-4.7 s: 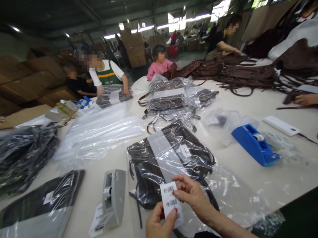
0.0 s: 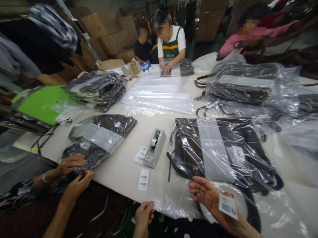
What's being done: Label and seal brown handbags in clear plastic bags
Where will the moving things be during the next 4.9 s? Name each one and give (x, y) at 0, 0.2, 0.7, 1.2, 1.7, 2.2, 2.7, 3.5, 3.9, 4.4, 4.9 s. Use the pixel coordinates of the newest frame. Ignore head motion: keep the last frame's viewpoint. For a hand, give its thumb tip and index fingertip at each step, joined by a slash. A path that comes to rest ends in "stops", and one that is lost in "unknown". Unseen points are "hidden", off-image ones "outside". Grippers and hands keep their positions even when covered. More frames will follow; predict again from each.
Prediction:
white barcode sticker: (229, 206) (226, 207) (229, 210) (246, 231) (248, 230) (213, 192) (193, 173) (190, 174) (191, 167) (188, 156) (192, 120)
left hand: (155, 199)/(154, 207) (155, 202)/(154, 210) (155, 211)/(152, 223) unknown
right hand: (224, 192)/(196, 179) (224, 192)/(194, 181) (227, 195)/(197, 185) (244, 216)/(199, 187) (246, 214)/(204, 187) (225, 181)/(209, 174) (209, 170)/(199, 176) (191, 169)/(193, 175) (197, 164)/(197, 168) (201, 159)/(200, 159) (191, 137)/(190, 130)

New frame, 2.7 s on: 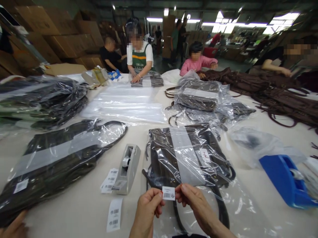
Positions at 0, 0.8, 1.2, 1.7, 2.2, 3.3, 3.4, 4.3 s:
white barcode sticker: (168, 193) (166, 194) (167, 185) (163, 172) (164, 132) (165, 140) stops
left hand: (163, 192)/(163, 198) (159, 188)/(161, 187) (163, 189)/(164, 193) (161, 170)/(160, 177) (164, 132)/(161, 135) (163, 138)/(162, 142) (163, 138)/(162, 142) (161, 146)/(164, 140)
right hand: (182, 185)/(175, 194) (167, 187)/(170, 193) (172, 180)/(172, 184) (176, 173)/(175, 172) (165, 149)/(164, 141) (167, 149)/(164, 144) (169, 146)/(166, 140) (168, 146)/(165, 139)

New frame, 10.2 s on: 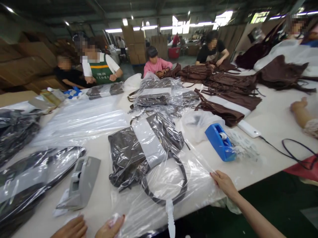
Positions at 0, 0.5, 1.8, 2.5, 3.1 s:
right hand: (211, 172)/(216, 181) (199, 220)/(192, 215) (173, 210)/(170, 215) (169, 200)/(171, 203) (172, 205)/(171, 206)

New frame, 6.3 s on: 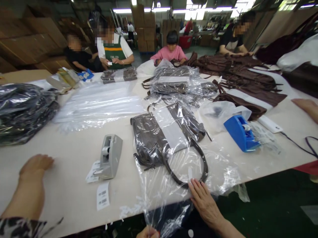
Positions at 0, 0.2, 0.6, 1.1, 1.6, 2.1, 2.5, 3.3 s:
right hand: (194, 195)/(188, 184) (190, 198)/(185, 186) (170, 193)/(165, 182) (176, 181)/(169, 182) (186, 170)/(186, 170) (184, 153)/(186, 157) (183, 148)/(184, 152) (237, 166)/(239, 170)

